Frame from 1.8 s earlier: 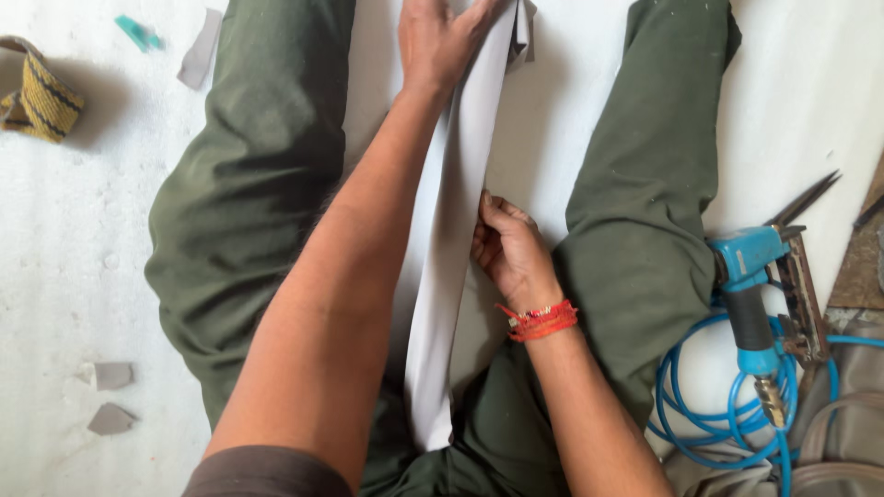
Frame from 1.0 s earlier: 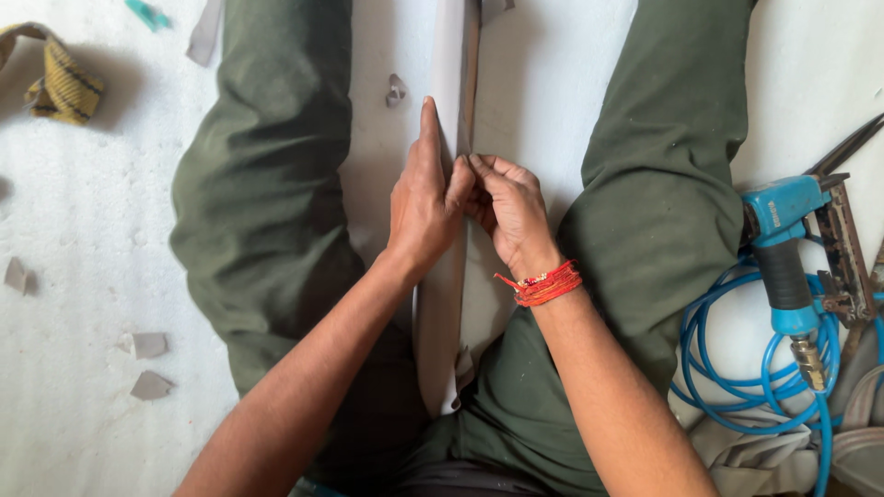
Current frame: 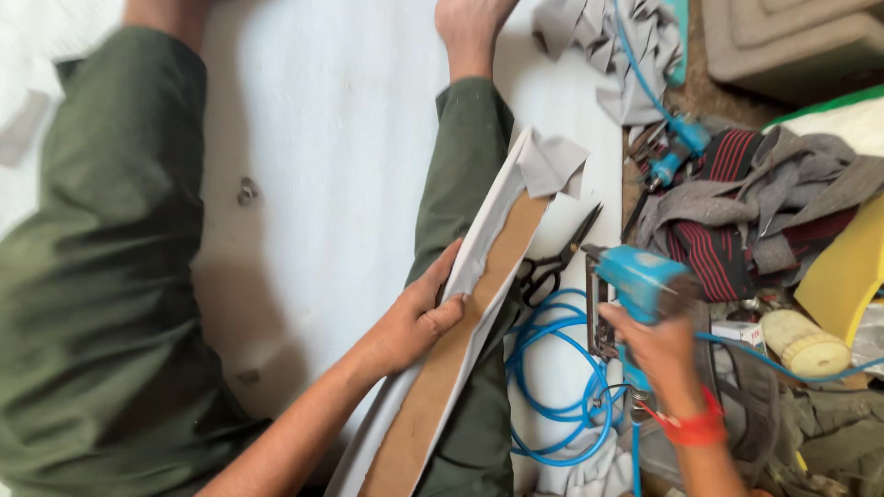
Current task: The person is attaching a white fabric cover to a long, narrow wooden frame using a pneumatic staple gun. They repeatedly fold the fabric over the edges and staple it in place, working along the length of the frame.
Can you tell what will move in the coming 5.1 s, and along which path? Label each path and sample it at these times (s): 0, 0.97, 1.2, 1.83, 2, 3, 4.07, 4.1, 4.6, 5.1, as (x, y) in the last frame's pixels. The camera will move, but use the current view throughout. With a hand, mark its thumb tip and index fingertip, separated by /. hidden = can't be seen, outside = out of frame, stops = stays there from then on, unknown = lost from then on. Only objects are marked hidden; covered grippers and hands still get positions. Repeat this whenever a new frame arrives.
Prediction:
long wooden frame covered in white fabric: (463, 318) (457, 321) (457, 324) (465, 319) (468, 320) (354, 294) (357, 300) (358, 296) (423, 377) (303, 380)
blue pneumatic staple gun: (639, 297) (564, 314) (557, 329) (570, 333) (551, 341) (624, 252) (591, 263) stops
staple remover with black and yellow handle: hidden hidden hidden hidden hidden hidden (500, 326) (500, 326) (491, 301) (430, 345)
left hand: (464, 302)/(460, 242) (465, 317)/(452, 242) (455, 320)/(450, 244) (462, 320)/(451, 239) (463, 320)/(454, 238) (321, 290)/(304, 224) (328, 282)/(322, 243) (330, 280)/(325, 238) (392, 371)/(352, 252) (333, 376)/(267, 265)
right hand: (604, 312)/(616, 307) (547, 349)/(547, 326) (539, 367)/(542, 346) (552, 366)/(557, 342) (540, 382)/(542, 360) (606, 282)/(639, 249) (531, 440)/(537, 422) (523, 426)/(531, 409) (488, 317)/(484, 296) (432, 368)/(435, 331)

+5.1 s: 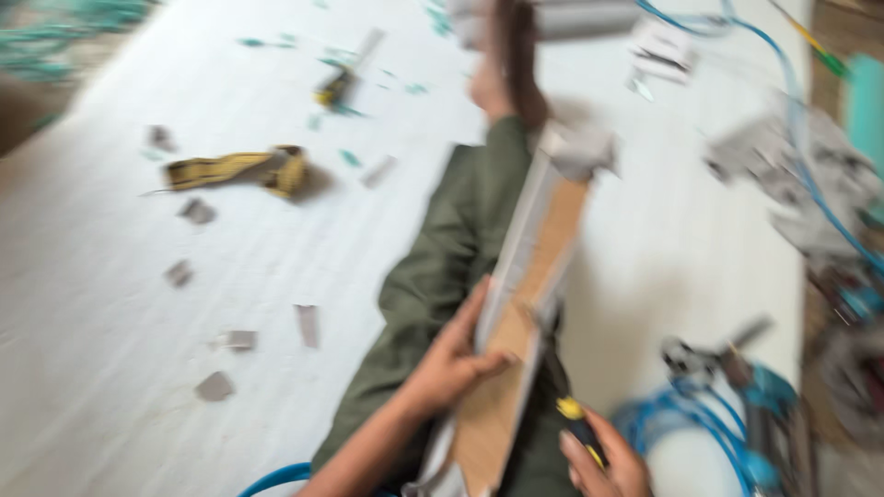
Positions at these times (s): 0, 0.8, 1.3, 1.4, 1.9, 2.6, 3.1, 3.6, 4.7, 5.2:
long wooden frame covered in white fabric: (518, 318) (466, 264) (446, 234) (446, 234) (446, 234) (456, 257) (457, 249) (456, 246) (466, 251) (467, 247)
staple remover with black and yellow handle: (569, 407) (536, 401) (546, 404) (544, 402) (554, 341) (543, 386) (546, 373) (563, 383) (571, 387) (565, 370)
left hand: (513, 355)/(492, 273) (465, 337)/(434, 262) (497, 306)/(507, 269) (509, 298)/(513, 259) (539, 277)/(516, 218) (472, 327)/(421, 263) (468, 316)/(432, 265) (471, 326)/(432, 268) (485, 313)/(440, 260) (485, 318)/(439, 258)
right hand: (566, 433)/(574, 403) (541, 381)/(550, 365) (542, 378)/(551, 362) (544, 374)/(553, 358) (540, 241)/(551, 220) (561, 420)/(558, 386) (568, 408)/(563, 371) (587, 406)/(574, 376) (603, 410)/(595, 386) (592, 395)/(577, 358)

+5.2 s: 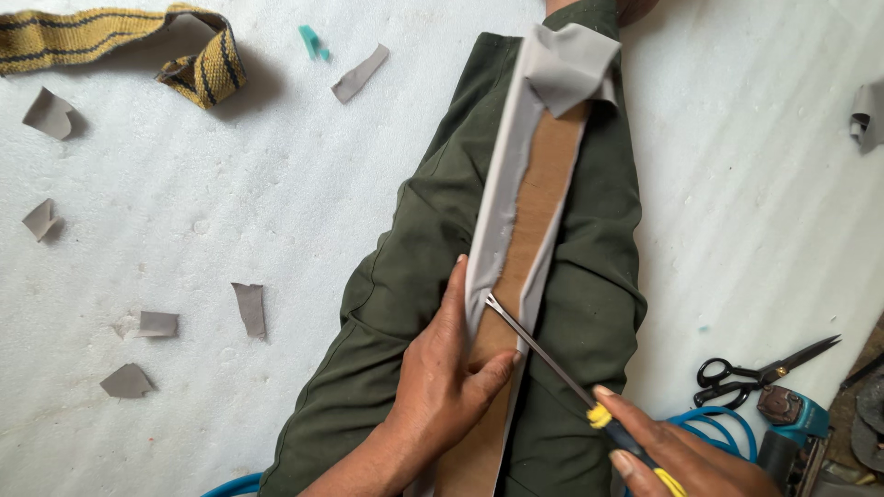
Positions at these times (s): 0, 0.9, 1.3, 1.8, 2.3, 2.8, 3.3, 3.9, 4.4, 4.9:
long wooden frame covered in white fabric: (508, 276) (502, 286) (501, 286) (501, 286) (501, 292) (503, 301) (497, 309) (493, 309) (493, 308) (500, 311)
staple remover with black and yellow handle: (597, 411) (556, 398) (573, 397) (563, 394) (559, 390) (558, 396) (585, 357) (572, 370) (535, 397) (513, 398)
left hand: (512, 356)/(457, 256) (508, 355)/(449, 257) (504, 357)/(444, 259) (502, 358)/(444, 262) (505, 355)/(446, 261) (502, 359)/(445, 262) (500, 359)/(443, 261) (497, 351)/(439, 254) (492, 352)/(437, 249) (478, 371)/(446, 256)
right hand: (624, 447)/(613, 394) (577, 430)/(564, 386) (593, 433)/(580, 383) (574, 422)/(564, 377) (579, 417)/(562, 382) (567, 426)/(559, 375) (600, 387)/(591, 323) (579, 404)/(599, 374) (560, 425)/(550, 405) (540, 424)/(519, 415)

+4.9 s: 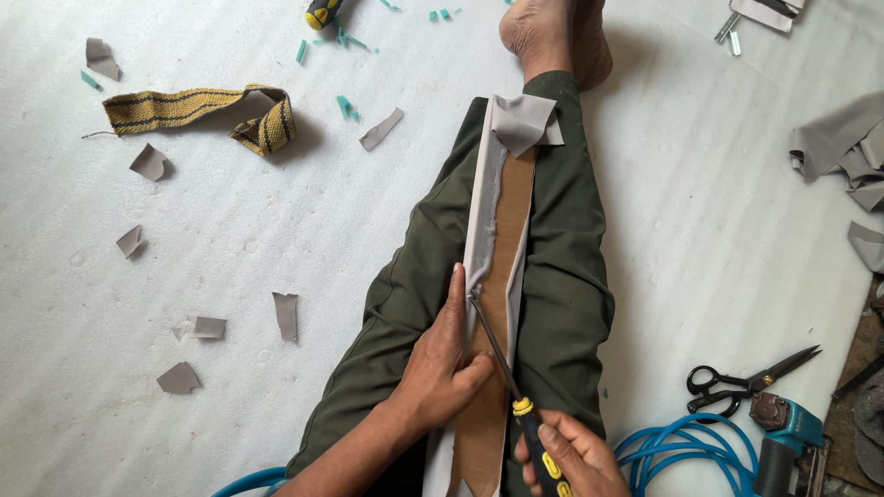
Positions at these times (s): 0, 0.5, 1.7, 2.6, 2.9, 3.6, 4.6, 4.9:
staple remover with black and yellow handle: (521, 403) (504, 405) (640, 422) (684, 332) (655, 312) stops
left hand: (482, 358)/(451, 260) (473, 338)/(456, 262) (462, 331)/(452, 260) (462, 343)/(452, 269) (465, 345)/(456, 266) (469, 324)/(451, 250) (473, 335)/(458, 254) (479, 340)/(463, 259)
right hand: (547, 424)/(528, 421) (525, 422)/(496, 426) (683, 400)/(650, 401) (731, 309)/(721, 293) (716, 312)/(708, 305) (667, 326)/(661, 316) (670, 339)/(674, 334) (598, 215)/(602, 202)

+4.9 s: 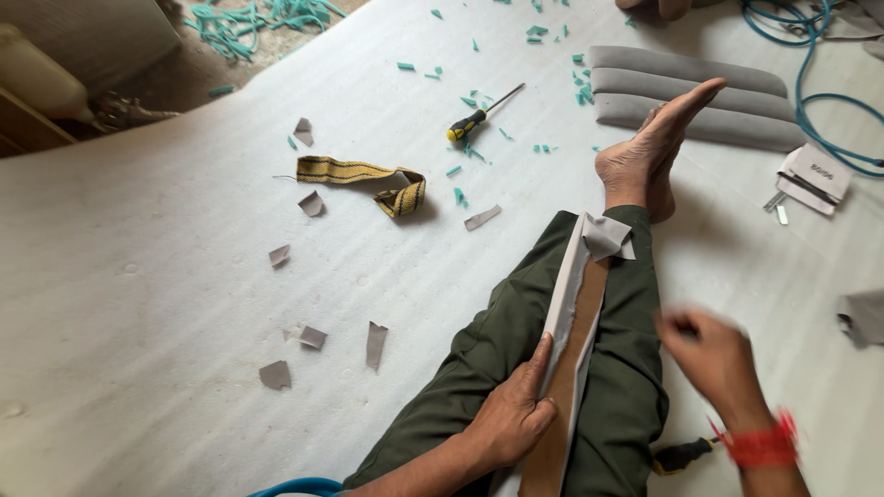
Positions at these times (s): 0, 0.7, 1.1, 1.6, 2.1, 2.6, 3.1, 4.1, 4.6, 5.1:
long wooden frame covered in white fabric: (569, 359) (548, 379) (551, 373) (551, 375) (560, 383) (563, 391) (572, 396) (563, 390) stops
left hand: (545, 405)/(543, 332) (545, 417)/(541, 337) (556, 470)/(551, 374) (539, 469)/(550, 379) (567, 465)/(539, 358) (562, 465)/(550, 357) (566, 465)/(557, 370) (583, 342)/(554, 306) (578, 374)/(545, 326) (579, 399)/(563, 340)
right hand: (661, 326)/(664, 317) (565, 382)/(556, 370) (569, 377)/(560, 372) (566, 378)/(560, 383) (580, 377)/(578, 368) (594, 375)/(583, 379) (599, 384)/(594, 393) (590, 394)/(581, 401) (586, 395)/(573, 400) (597, 393)/(579, 400)

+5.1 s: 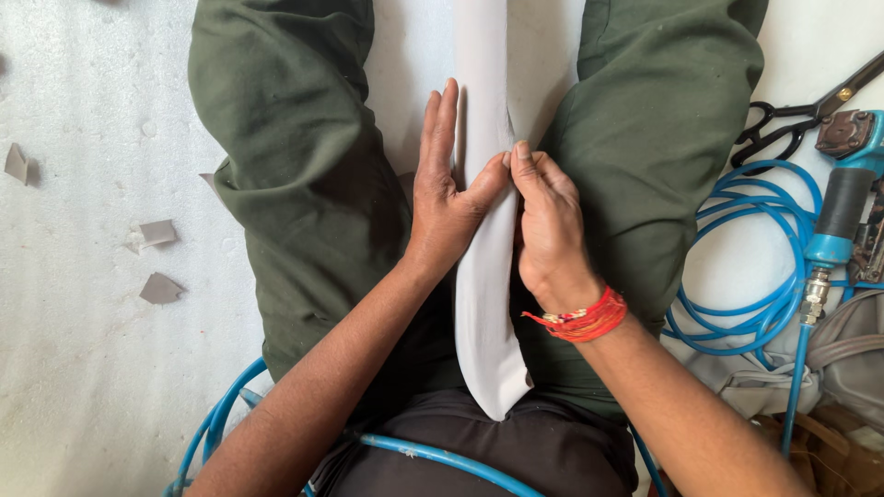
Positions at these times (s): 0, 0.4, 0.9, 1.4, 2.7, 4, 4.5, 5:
long wooden frame covered in white fabric: (483, 166) (487, 163) (480, 153) (477, 151) (488, 175) (571, 199) (577, 196) (586, 194)
blue pneumatic staple gun: (852, 179) (852, 179) (852, 179) (852, 179) (852, 179) (693, 265) (695, 260) (735, 208)
left hand: (506, 164)/(452, 82) (505, 179)/(456, 91) (465, 24)/outside (497, 72)/(417, 6) (470, 229)/(460, 129) (546, 243)/(539, 124) (551, 243)/(552, 119) (555, 248)/(562, 119)
right hand: (528, 143)/(507, 164) (527, 144)/(508, 163) (516, 144)/(496, 161) (513, 140)/(490, 161) (806, 220)/(829, 219) (717, 328)/(774, 244) (716, 325)/(757, 250) (716, 273)/(728, 227)

